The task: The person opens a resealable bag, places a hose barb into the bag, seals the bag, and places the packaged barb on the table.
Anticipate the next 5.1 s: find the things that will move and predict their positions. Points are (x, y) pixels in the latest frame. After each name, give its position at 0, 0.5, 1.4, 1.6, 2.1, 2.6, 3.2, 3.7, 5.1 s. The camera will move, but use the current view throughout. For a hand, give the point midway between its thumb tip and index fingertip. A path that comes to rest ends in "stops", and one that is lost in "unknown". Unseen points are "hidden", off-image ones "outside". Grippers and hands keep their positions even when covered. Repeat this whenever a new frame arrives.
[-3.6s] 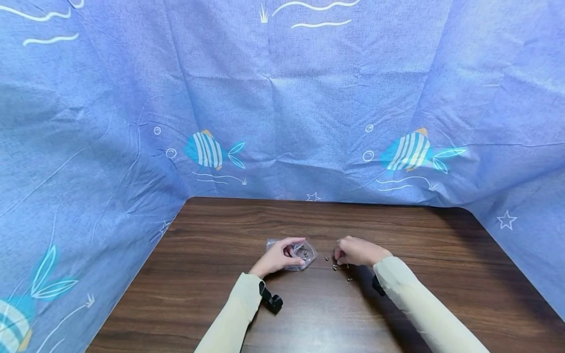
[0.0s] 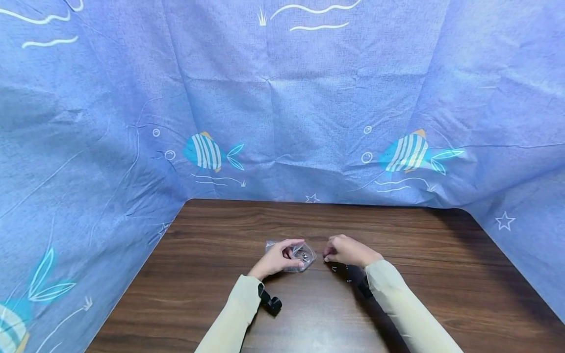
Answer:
small metal hose barb: hidden (326, 261) (326, 260) (326, 260) (324, 259) (321, 256) (315, 252) (310, 249) hidden
right hand: (326, 261) (327, 264) (328, 264) (328, 264) (328, 263) (325, 258) (317, 253) (312, 253) (323, 255)

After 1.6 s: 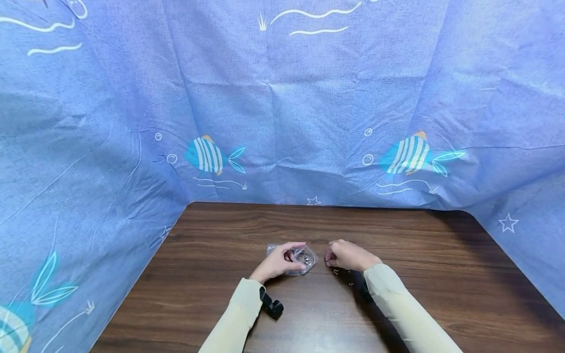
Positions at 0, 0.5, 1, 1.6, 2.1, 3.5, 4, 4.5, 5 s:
small metal hose barb: (328, 263) (326, 262) (323, 258) (316, 254) (311, 252) hidden hidden hidden hidden
right hand: (329, 266) (330, 265) (326, 260) (319, 256) (313, 256) (324, 258) (338, 263) (346, 271) (349, 274)

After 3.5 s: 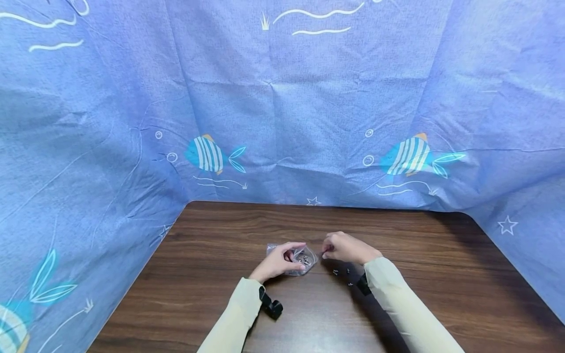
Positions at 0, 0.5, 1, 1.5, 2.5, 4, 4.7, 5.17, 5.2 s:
small metal hose barb: (349, 271) (349, 271) (349, 271) (347, 269) (345, 268) (325, 252) (315, 251) (309, 253) (309, 253)
right hand: (324, 258) (338, 263) (346, 272) (349, 274) (348, 271) (328, 255) (317, 255) (311, 256) (311, 256)

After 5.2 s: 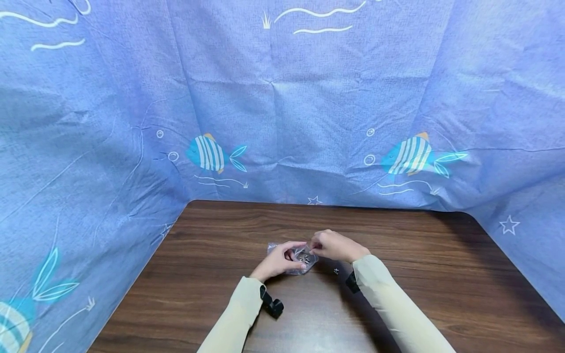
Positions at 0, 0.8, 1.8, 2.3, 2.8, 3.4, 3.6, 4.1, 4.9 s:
small metal hose barb: (336, 271) (336, 271) (336, 271) (335, 268) (334, 268) (334, 268) (334, 267) (330, 264) (320, 255)
right hand: (312, 255) (320, 259) (335, 271) (336, 272) (336, 271) (336, 270) (336, 270) (334, 266) (321, 256)

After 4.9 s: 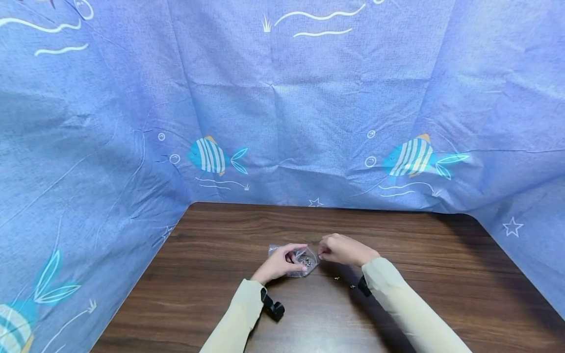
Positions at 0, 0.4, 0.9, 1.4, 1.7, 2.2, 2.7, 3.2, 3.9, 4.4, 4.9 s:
right hand: (322, 258) (317, 258) (315, 257) (313, 257) (313, 257) (318, 260) (326, 266) (334, 273) (337, 279) stops

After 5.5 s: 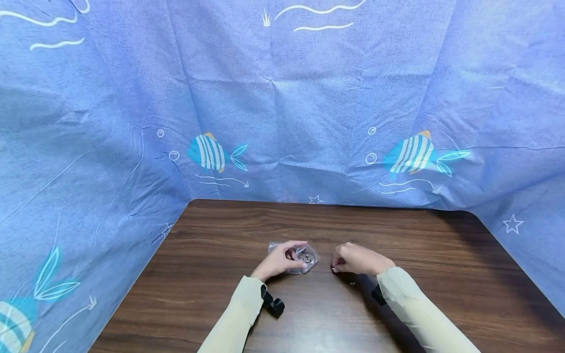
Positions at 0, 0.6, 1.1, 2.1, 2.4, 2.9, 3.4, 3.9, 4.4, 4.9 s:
small metal hose barb: (334, 270) (328, 262) (322, 257) (311, 252) hidden hidden hidden hidden hidden hidden
right hand: (336, 272) (330, 265) (324, 259) (313, 254) (314, 254) (328, 262) (339, 270) (350, 283) (355, 288) (353, 287)

